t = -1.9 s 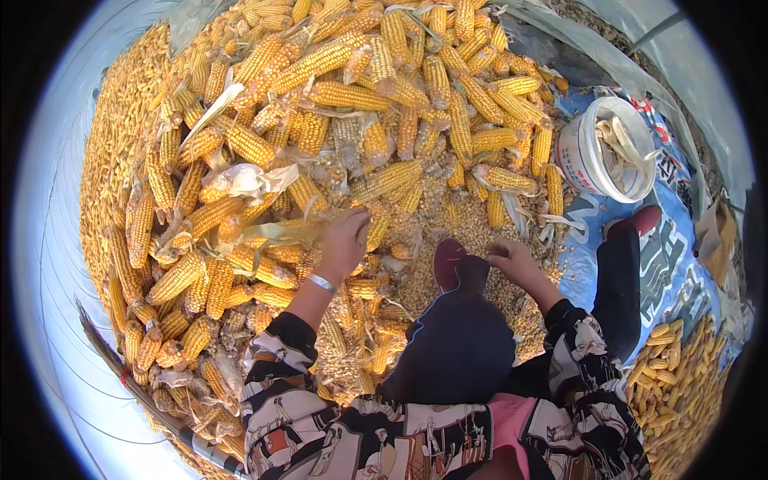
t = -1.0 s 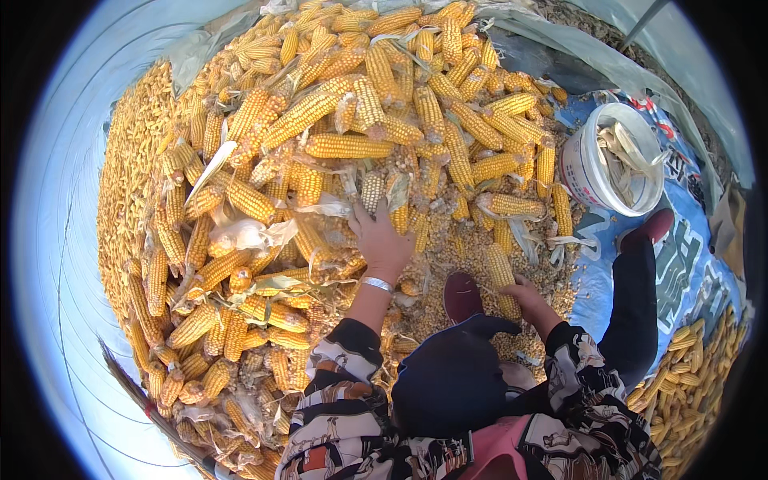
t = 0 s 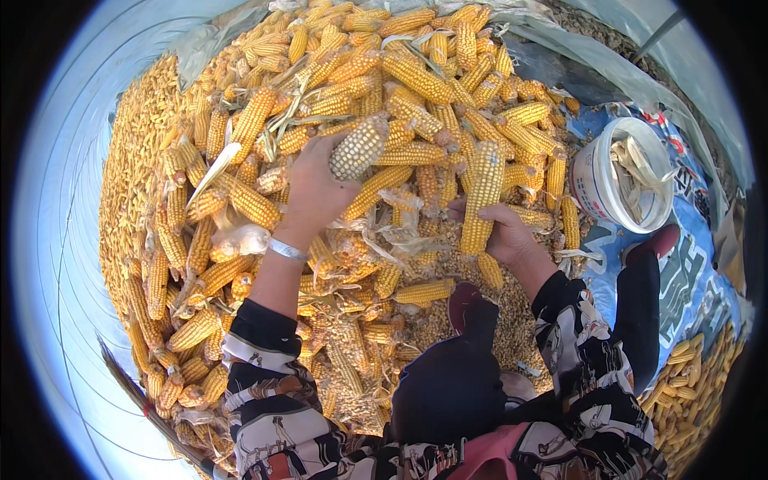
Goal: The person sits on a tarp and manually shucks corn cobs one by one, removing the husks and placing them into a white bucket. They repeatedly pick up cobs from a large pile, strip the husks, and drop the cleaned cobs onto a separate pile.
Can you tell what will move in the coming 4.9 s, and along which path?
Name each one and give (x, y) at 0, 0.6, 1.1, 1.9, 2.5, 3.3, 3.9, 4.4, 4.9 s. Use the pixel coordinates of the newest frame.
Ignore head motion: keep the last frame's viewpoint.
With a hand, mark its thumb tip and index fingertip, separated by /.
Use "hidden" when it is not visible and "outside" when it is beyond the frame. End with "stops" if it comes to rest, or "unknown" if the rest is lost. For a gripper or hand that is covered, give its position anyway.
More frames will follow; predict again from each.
pale whitish corn cob: (358, 148) (432, 194) (630, 338) hidden hidden hidden hidden hidden hidden
long yellow corn cob: (481, 198) (484, 204) (615, 356) hidden hidden hidden hidden hidden hidden
pair of yellow corn cobs: hidden (401, 159) (401, 159) (401, 159) (416, 168) (409, 93) (479, 265) (615, 355) (632, 419)
white-flecked yellow corn cobs: (414, 116) (414, 116) (414, 116) (414, 116) (411, 119) (473, 107) (521, 223) (657, 377) hidden
left hand: (347, 179)/(343, 139) (425, 225)/(428, 198) (618, 353)/(622, 334) (438, 261)/(434, 244) (411, 188)/(396, 160) (404, 80)/(413, 90) (477, 269)/(476, 261) (600, 354)/(604, 332) (619, 421)/(633, 388)
right hand: (479, 211)/(460, 199) (482, 215)/(459, 199) (618, 353)/(597, 323) (603, 322)/(601, 311) (426, 147)/(433, 119) (473, 126)/(489, 120) (512, 255)/(501, 234) (645, 391)/(650, 359) (659, 413)/(639, 390)

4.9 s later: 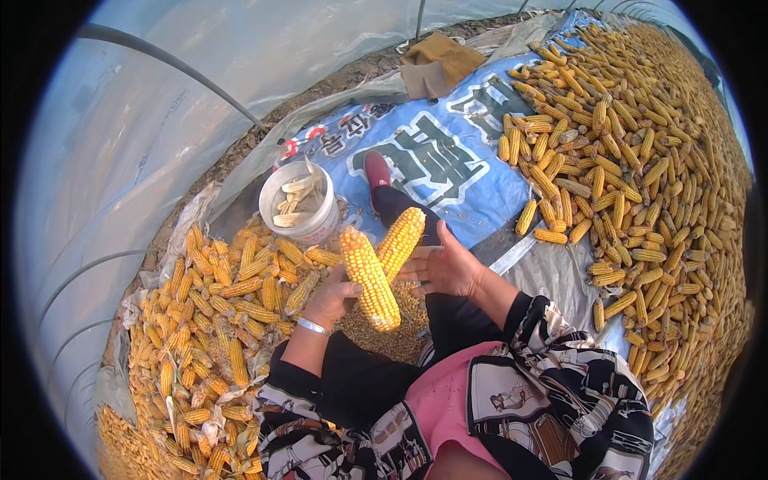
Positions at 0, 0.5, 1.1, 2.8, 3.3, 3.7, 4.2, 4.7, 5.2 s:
pair of yellow corn cobs: (373, 274) (386, 279) (334, 278) hidden hidden hidden hidden hidden hidden
plump yellow corn cob: (238, 361) (238, 361) (238, 361) (246, 354) (263, 332) (293, 345) (347, 286) hidden hidden
pair of yellow corn cobs: hidden hidden hidden (259, 313) (268, 310) (299, 308) (377, 285) hidden hidden
left hand: (361, 290)/(374, 263) (384, 307)/(383, 286) (347, 278)/(348, 276) (251, 361)/(244, 367) (258, 330)/(263, 328) (288, 349)/(294, 338) (353, 285)/(356, 287) (431, 220)/(432, 195) (302, 381)/(300, 379)
right hand: (443, 217)/(407, 246) (405, 208)/(399, 221) (320, 205)/(334, 201) (304, 297)/(305, 293) (264, 314)/(271, 301) (309, 303)/(296, 308) (369, 275)/(351, 286) (576, 198)/(556, 195) (380, 286)/(380, 285)

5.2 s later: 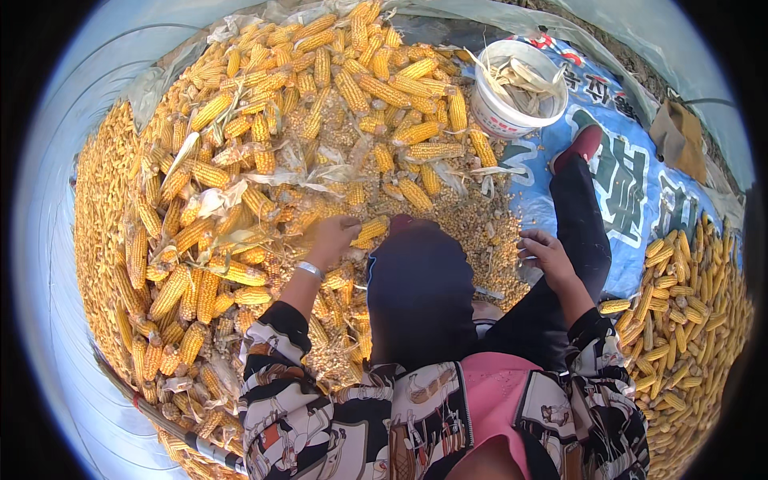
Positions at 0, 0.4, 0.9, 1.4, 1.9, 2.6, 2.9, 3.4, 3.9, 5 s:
yellow corn cob: hidden hidden (398, 188) (440, 215) (428, 245) (493, 231) (493, 212) (600, 246) (576, 264) (719, 322)
dry corn husk: (314, 181) (332, 176) (346, 193) (376, 169) (400, 180) (407, 219) (423, 223) (465, 251) hidden hidden
left hand: (358, 230)/(354, 224) (334, 158)/(316, 156) (402, 199)/(391, 173) (369, 151)/(388, 145) (416, 191)/(416, 206) (432, 186)/(422, 184) (452, 216)/(447, 197) (476, 258)/(465, 236) (561, 216)/(552, 217) (485, 161)/(481, 158)
right hand: (526, 240)/(521, 235) (492, 263)/(491, 260) (401, 184)/(400, 179) (436, 203)/(431, 201) (436, 259)/(436, 242) (491, 230)/(483, 211) (490, 226)/(477, 178) (614, 248)/(604, 211) (577, 278)/(568, 214) (715, 304)/(713, 287)

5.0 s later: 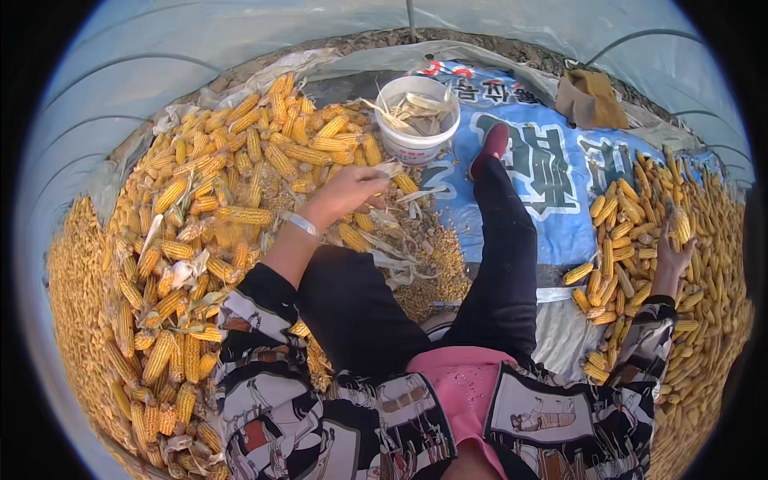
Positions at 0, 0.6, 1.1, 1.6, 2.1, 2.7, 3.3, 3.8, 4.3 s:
silk-covered yellow corn cob: (360, 195) (360, 195) (343, 205) (350, 229) (307, 231) (315, 188) hidden hidden hidden
white-tipped yellow corn cob: hidden hidden hidden (356, 213) (364, 206) (425, 239) (505, 247) (496, 261) (488, 267)
slender corn cob: hidden hidden hidden hidden hidden hidden (469, 268) (462, 260) (456, 254)
dry corn husk: hidden hidden hidden hidden hidden hidden (483, 250) (429, 221) (446, 216)
left hand: (384, 182)/(385, 182) (314, 242)/(294, 236) (339, 227)/(332, 214) (339, 249)/(338, 233) (306, 256)/(315, 244) (295, 203)/(299, 201) (556, 197)/(523, 147) (440, 212)/(443, 214) (451, 178)/(456, 191)
right hand: (666, 212)/(657, 200) (396, 208)/(395, 201) (371, 203)/(366, 190) (373, 214)/(362, 205) (375, 217)/(363, 206) (423, 246)/(414, 245) (512, 256)/(484, 234) (507, 269)/(475, 250) (496, 289)/(464, 262)

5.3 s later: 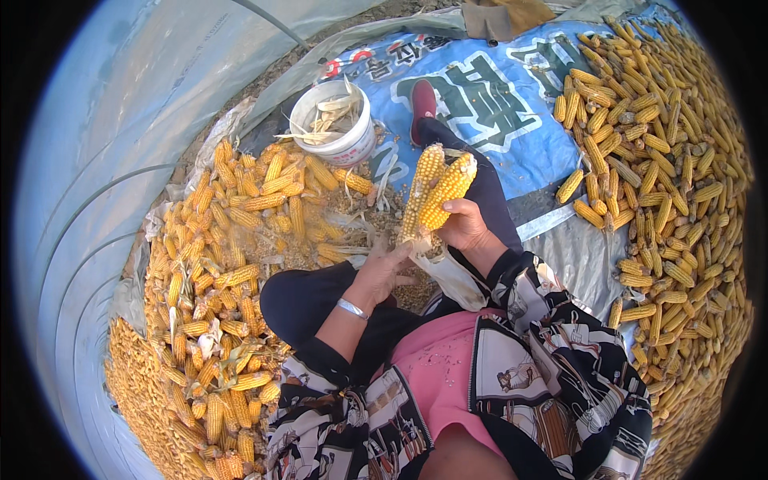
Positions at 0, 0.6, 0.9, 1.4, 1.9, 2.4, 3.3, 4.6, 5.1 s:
white-tipped yellow corn cob: (448, 192) (462, 191) (472, 173) (459, 165) (443, 168) hidden hidden hidden hidden
dry corn husk: (446, 274) (447, 275) (396, 296) hidden hidden hidden hidden hidden hidden
small stubby corn cob: hidden hidden (417, 172) (416, 150) (384, 154) hidden hidden hidden hidden
thick yellow corn cob: (243, 218) (243, 218) (243, 218) (243, 218) (243, 218) (243, 218) (243, 216) (282, 222) (366, 184)
long yellow corn cob: (262, 202) (262, 202) (262, 202) (262, 202) (262, 202) (262, 202) (262, 202) (296, 205) (386, 203)
left hand: (407, 248)/(403, 241) (433, 248)/(434, 246) (375, 276)/(369, 265) (429, 183)/(416, 160) (384, 182)/(370, 168) (564, 103)/(546, 70) (263, 214)/(245, 226) (288, 234)/(294, 223) (374, 175)/(382, 178)
right hand: (445, 207)/(425, 184) (455, 196)/(441, 187) (471, 178)/(460, 170) (462, 180)/(444, 166) (440, 175)/(427, 175) (668, 147)/(658, 136) (303, 193)/(295, 179) (303, 209)/(306, 205) (390, 196)/(370, 194)

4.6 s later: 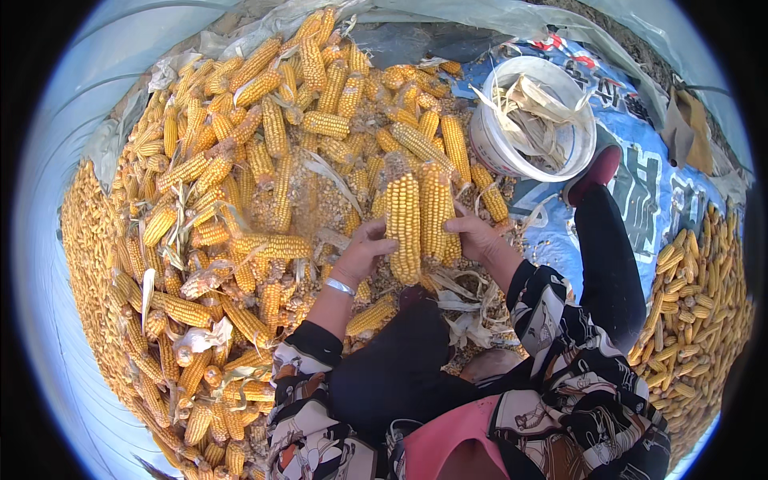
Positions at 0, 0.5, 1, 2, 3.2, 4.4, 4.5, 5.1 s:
thick yellow corn cob: (403, 228) (654, 422) hidden hidden hidden hidden hidden hidden
long yellow corn cob: (437, 214) (578, 343) hidden hidden hidden hidden hidden hidden
light yellow corn cob: (421, 146) hidden hidden (421, 147) (487, 281) hidden hidden hidden
left hand: (398, 244)/(406, 222) (597, 315)/(585, 301) (670, 414)/(681, 396) (395, 179)/(385, 160) (402, 245)/(395, 228) (662, 402)/(674, 373) (653, 383)/(663, 352) (398, 237)/(392, 227)
right hand: (444, 227)/(431, 199) (579, 328)/(556, 297) (688, 376)/(690, 362) (439, 173)/(443, 153) (484, 309)/(478, 286) (674, 400)/(671, 401) (663, 388)/(659, 391) (610, 270)/(609, 255)

